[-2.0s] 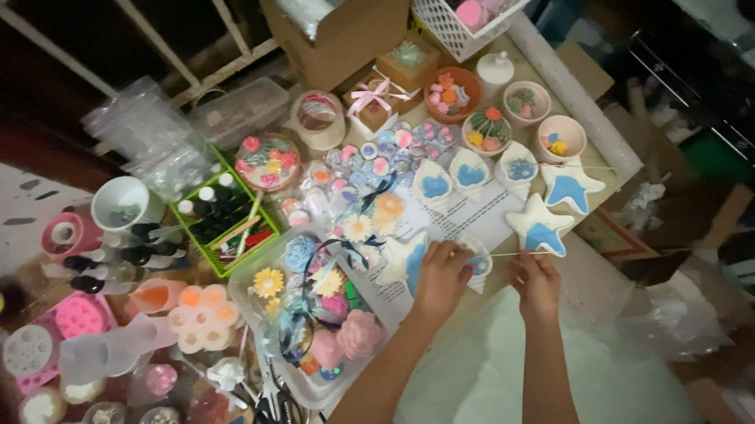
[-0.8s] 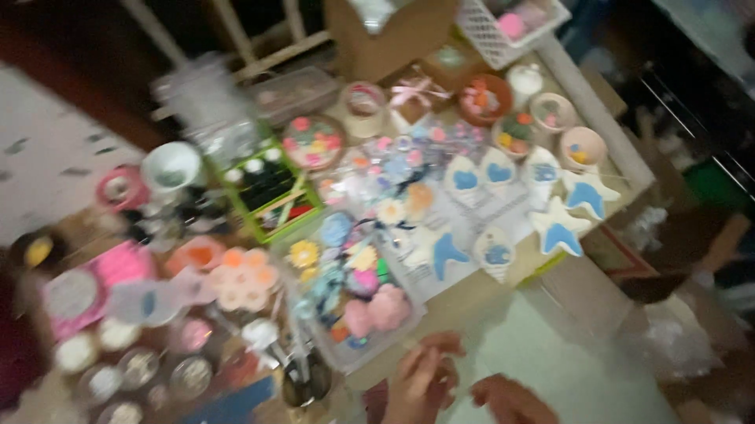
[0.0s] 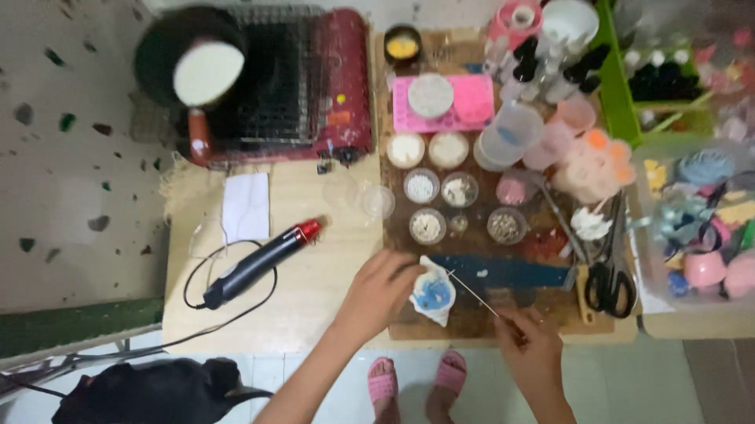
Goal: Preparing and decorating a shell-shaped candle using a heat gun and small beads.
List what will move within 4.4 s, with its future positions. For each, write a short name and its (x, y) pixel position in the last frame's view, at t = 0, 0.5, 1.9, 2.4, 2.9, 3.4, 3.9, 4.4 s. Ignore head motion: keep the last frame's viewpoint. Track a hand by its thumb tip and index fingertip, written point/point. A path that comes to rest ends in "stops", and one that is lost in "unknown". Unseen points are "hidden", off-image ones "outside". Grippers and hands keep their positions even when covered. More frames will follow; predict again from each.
white shell candle with blue wax, beads and long wick: (433, 292) (433, 308) (430, 302) stops
left hand: (405, 281)/(412, 264) (430, 291)/(441, 284) (401, 289)/(415, 278) (415, 309)/(415, 293) (412, 315)/(417, 298) (417, 312)/(419, 296) (418, 322)/(422, 307) (419, 292)/(422, 278)
right hand: (502, 325)/(503, 312) (477, 333)/(481, 320) (470, 333)/(471, 324) (472, 338)/(474, 333) (475, 337)/(477, 326) (480, 332)/(480, 322) (477, 330)/(478, 324) (467, 327)/(470, 319)

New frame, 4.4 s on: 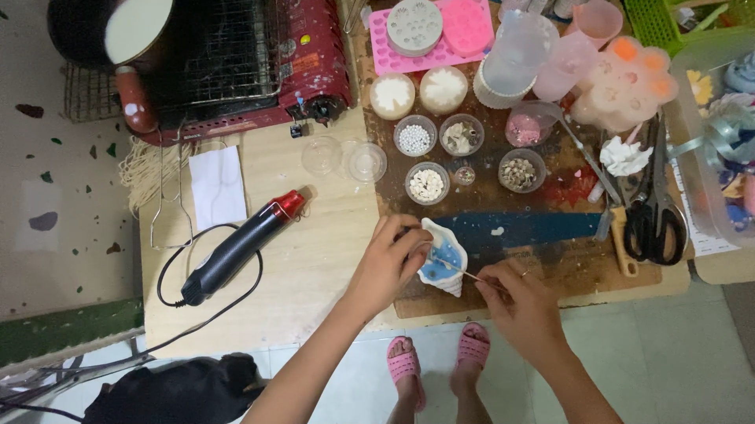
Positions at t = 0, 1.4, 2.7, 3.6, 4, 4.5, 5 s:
left hand: (425, 254)/(426, 238) (419, 259)/(420, 249) (420, 259)/(423, 252) (429, 275)/(426, 268) stops

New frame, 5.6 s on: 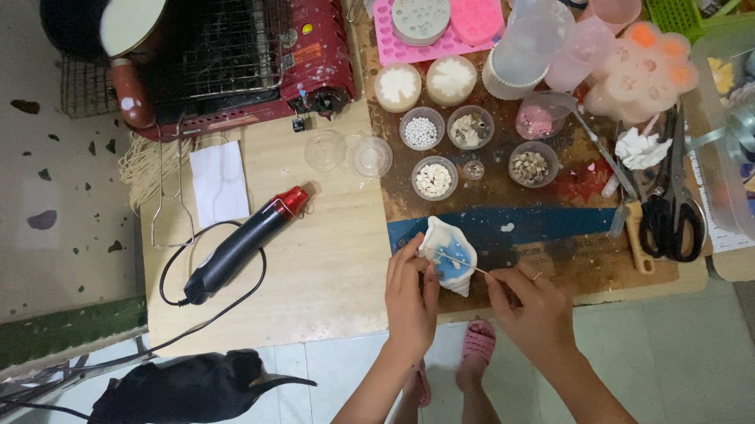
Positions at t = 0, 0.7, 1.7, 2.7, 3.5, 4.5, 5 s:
white shell candle with blue wax, beads and long wick: (448, 256) (447, 255) (453, 273) hidden outside outside outside
left hand: (433, 266)/(428, 265) (431, 271)/(426, 271) (390, 311)/(390, 285) unknown
right hand: (492, 281)/(495, 276) (492, 279)/(495, 275) (445, 315)/(491, 240) unknown

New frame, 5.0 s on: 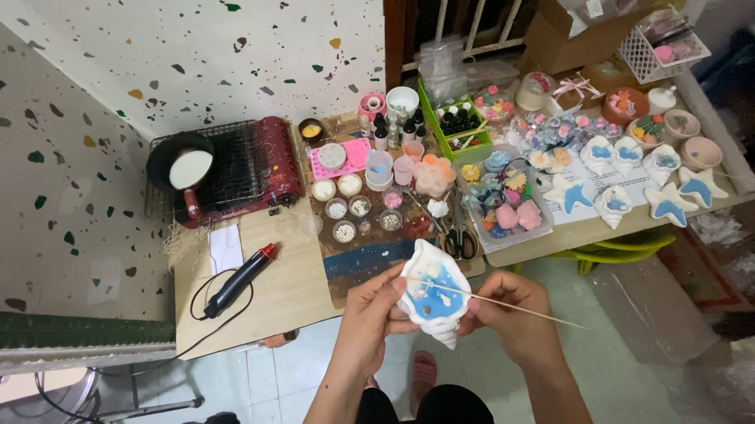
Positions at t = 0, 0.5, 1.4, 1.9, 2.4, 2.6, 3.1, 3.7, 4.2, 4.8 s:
left hand: (399, 279)/(415, 265) (402, 280)/(417, 267) (399, 296)/(395, 268) (401, 304)/(395, 274) (395, 304)/(392, 276) (394, 304)/(390, 275) (390, 303)/(389, 276) (392, 302)/(390, 275) (389, 295)/(393, 269) (397, 296)/(399, 270)
right hand: (472, 299)/(479, 304) (477, 309)/(484, 306) (472, 284)/(459, 269) (471, 287)/(459, 276) (466, 291)/(456, 279) (463, 290)/(454, 279) (462, 293)/(451, 280) (464, 292)/(453, 280) (497, 292)/(489, 292) (466, 304)/(460, 279)

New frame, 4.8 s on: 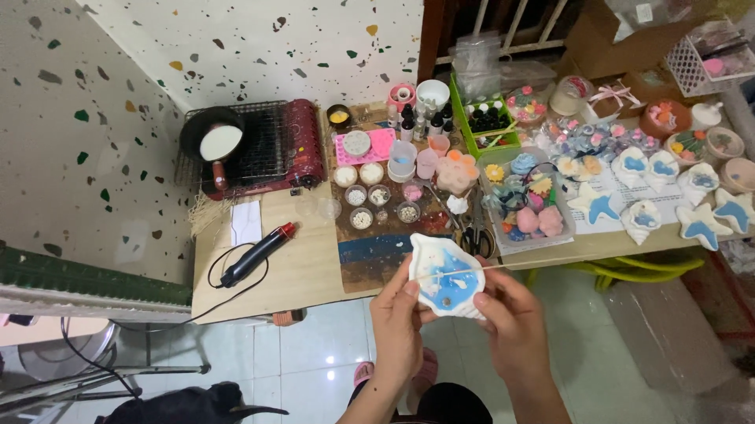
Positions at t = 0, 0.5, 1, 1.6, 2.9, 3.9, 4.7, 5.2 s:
white shell candle with blue wax, beads and long wick: (447, 278) (456, 282) (456, 283) (452, 281) (462, 283) (494, 269) (537, 230) (715, 213)
left hand: (411, 280)/(415, 256) (420, 279)/(428, 256) (420, 280)/(427, 257) (442, 292)/(428, 255) (428, 281)/(436, 257) (470, 276)/(465, 249) (516, 219)/(517, 205) (499, 206)/(500, 209)
right hand: (479, 296)/(476, 272) (520, 293)/(512, 264) (530, 285)/(517, 281) (524, 287)/(510, 281) (492, 310)/(498, 273) (508, 320)/(531, 287) (530, 242)/(576, 201) (689, 221)/outside

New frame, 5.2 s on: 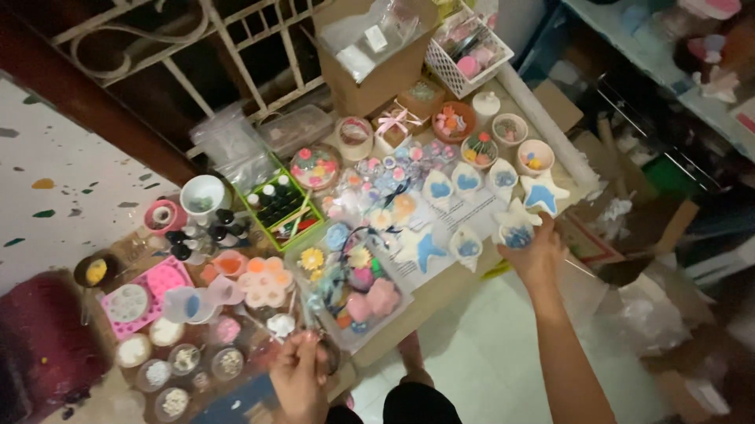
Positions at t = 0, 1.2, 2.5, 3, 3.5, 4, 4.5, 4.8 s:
white shell candle with blue wax, beads and long wick: (516, 228) (476, 225) hidden hidden hidden hidden hidden hidden
white shell candle with plain blue wax: (467, 180) (467, 180) outside outside outside outside outside outside
right hand: (498, 249)/(537, 213) (458, 203)/(476, 179) outside outside outside outside outside outside

